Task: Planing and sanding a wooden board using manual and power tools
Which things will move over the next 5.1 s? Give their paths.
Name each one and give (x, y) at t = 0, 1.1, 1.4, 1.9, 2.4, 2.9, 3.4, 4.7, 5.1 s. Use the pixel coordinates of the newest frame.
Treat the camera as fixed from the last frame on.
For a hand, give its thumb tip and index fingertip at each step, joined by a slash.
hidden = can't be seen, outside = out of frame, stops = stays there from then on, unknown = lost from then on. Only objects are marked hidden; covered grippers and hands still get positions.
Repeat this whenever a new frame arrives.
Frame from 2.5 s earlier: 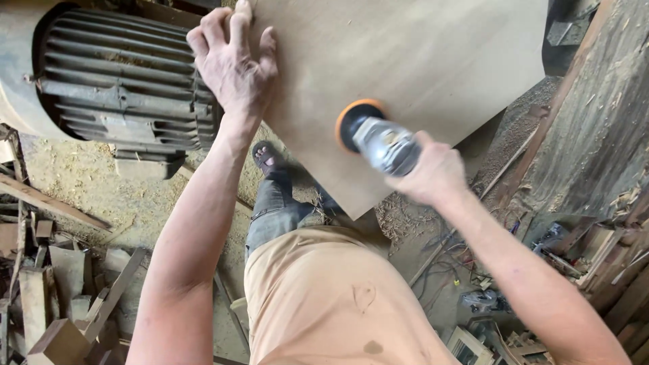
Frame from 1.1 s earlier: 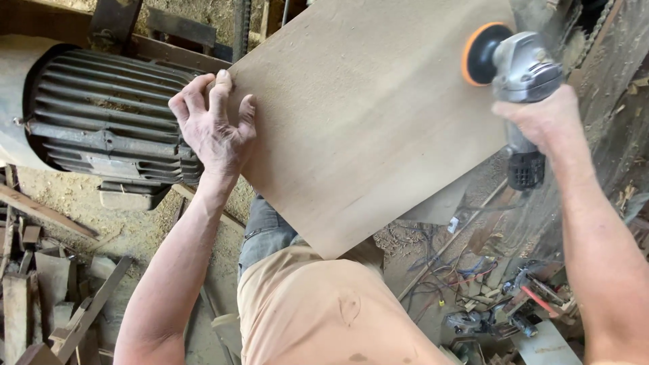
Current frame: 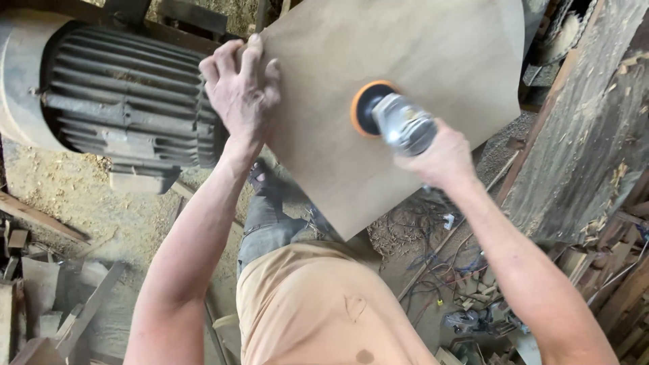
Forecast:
pale wooden board with arched edge: (385, 76) (383, 78) (378, 83) (389, 81) (395, 70) (381, 93) (386, 94) (380, 90) (378, 97)
angle grinder with orange sanding disc: (408, 130) (355, 182) (364, 178) (452, 148) (535, 91) (386, 188) (397, 199) (457, 169) (365, 222)
right hand: (398, 156)/(420, 135) (352, 205)/(380, 183) (350, 202)/(376, 183) (433, 170)/(447, 160) (510, 103)/(516, 90) (377, 213)/(403, 193) (384, 223)/(407, 204) (438, 188)/(450, 185) (358, 246)/(383, 226)

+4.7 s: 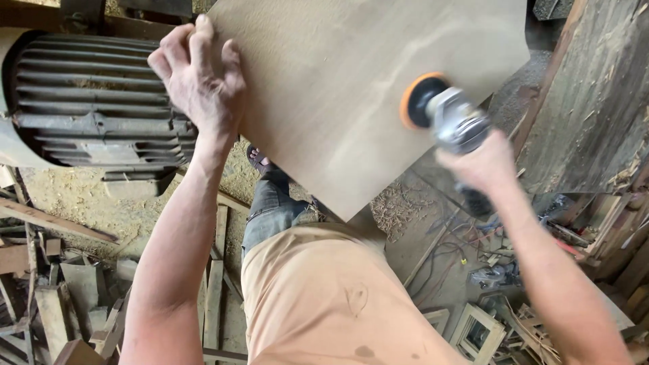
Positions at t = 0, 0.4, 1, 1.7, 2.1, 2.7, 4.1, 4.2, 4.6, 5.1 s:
pale wooden board with arched edge: (360, 53) (359, 61) (369, 56) (378, 33) (364, 46) (362, 59) (328, 118) (322, 123) (350, 68) (395, 31)
angle grinder with orange sanding disc: (459, 130) (365, 199) (451, 145) (554, 62) (459, 107) (348, 192) (517, 219) (514, 230) (569, 204) (550, 207)
left hand: (229, 40)/(206, 19) (231, 42)/(207, 21) (231, 35)/(211, 20) (231, 38)/(212, 16) (227, 39)/(208, 18) (229, 39)/(208, 20) (222, 200)/(217, 210) (237, 218)/(235, 221) (327, 219)/(310, 232) outside
right hand: (440, 154)/(453, 148) (360, 225)/(384, 201) (434, 169)/(454, 148) (527, 81)/(534, 68) (442, 130)/(456, 119) (346, 215)/(371, 193) (487, 215)/(493, 206) (494, 234)/(496, 219) (541, 206)/(541, 203) (525, 209)/(533, 200)

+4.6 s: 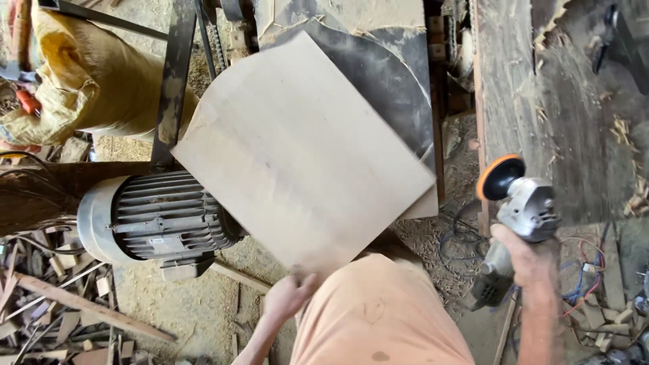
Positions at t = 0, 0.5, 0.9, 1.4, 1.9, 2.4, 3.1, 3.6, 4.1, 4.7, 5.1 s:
pale wooden board with arched edge: (302, 155) (326, 128) (333, 150) (340, 184) (355, 162) (362, 153) (355, 144) (354, 158) (354, 155) (356, 145) (348, 146)
angle grinder with orange sanding disc: (521, 223) (512, 230) (504, 287) (474, 312) (415, 251) (348, 213) (480, 149) (340, 227) (361, 217) (487, 154) (421, 176)
left hand: (317, 273)/(309, 290) (227, 122)/(201, 124) (228, 165)/(219, 175) (274, 252)/(275, 257) (283, 230)/(270, 238) (263, 112)/(255, 108) (266, 112)/(267, 104) (283, 116)/(269, 112) (285, 118)/(264, 101) stops
right hand: (495, 230)/(500, 228) (488, 236)/(498, 228) (478, 287)/(489, 282) (451, 317)/(459, 314) (396, 271)/(415, 261) (350, 234)/(371, 217) (462, 164)/(469, 161) (330, 249)/(352, 234) (349, 236)/(372, 220) (467, 166)/(476, 160) (403, 192)/(413, 189)

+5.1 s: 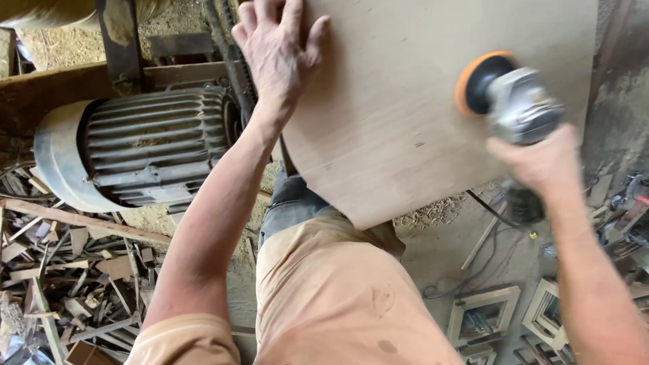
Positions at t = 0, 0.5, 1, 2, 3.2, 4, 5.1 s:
pale wooden board with arched edge: (426, 71) (427, 71) (432, 82) (429, 79) (442, 66) (429, 75) (434, 73)
angle grinder with orange sanding disc: (525, 122) (347, 189) (483, 132) (484, 121) (620, 60) (418, 135) (614, 59)
left hand: (326, 18)/outside (331, 10)/outside (333, 16)/outside (325, 12)/outside (323, 8)/outside (315, 10)/outside (320, 7)/outside
right hand: (491, 143)/(504, 138) (335, 209)/(371, 192) (454, 153)/(478, 150) (457, 148)/(481, 140) (582, 81)/(596, 69) (404, 165)/(440, 135) (572, 77)/(585, 66)

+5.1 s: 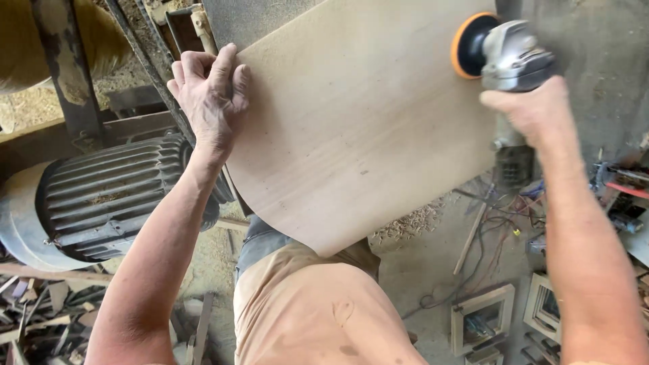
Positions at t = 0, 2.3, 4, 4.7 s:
pale wooden board with arched edge: (360, 109) (366, 121) (364, 118) (369, 124)
angle grinder with orange sanding disc: (516, 81) (328, 244) (460, 164) (345, 254)
left hand: (244, 64)/(233, 48) (249, 75)/(244, 53) (262, 78)/(222, 43) (258, 73)/(249, 66)
right hand: (485, 99)/(495, 88) (327, 269)/(352, 245) (437, 183)/(454, 177) (341, 275)/(365, 255)

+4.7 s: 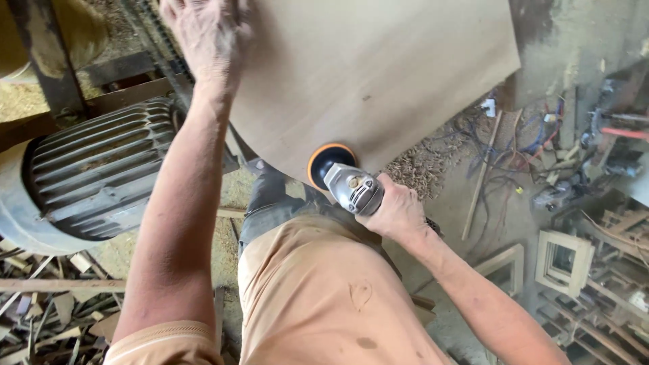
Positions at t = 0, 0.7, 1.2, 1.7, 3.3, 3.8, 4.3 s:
angle grinder with orange sanding disc: (356, 191) (499, 103) (499, 88) (360, 188) (381, 195) (448, 153) (537, 94)
right hand: (355, 212)/(377, 189) (474, 121)/(482, 108) (474, 110)/(481, 103) (357, 212)/(378, 188) (369, 216)/(394, 200) (428, 174)/(442, 170) (514, 109)/(519, 93)

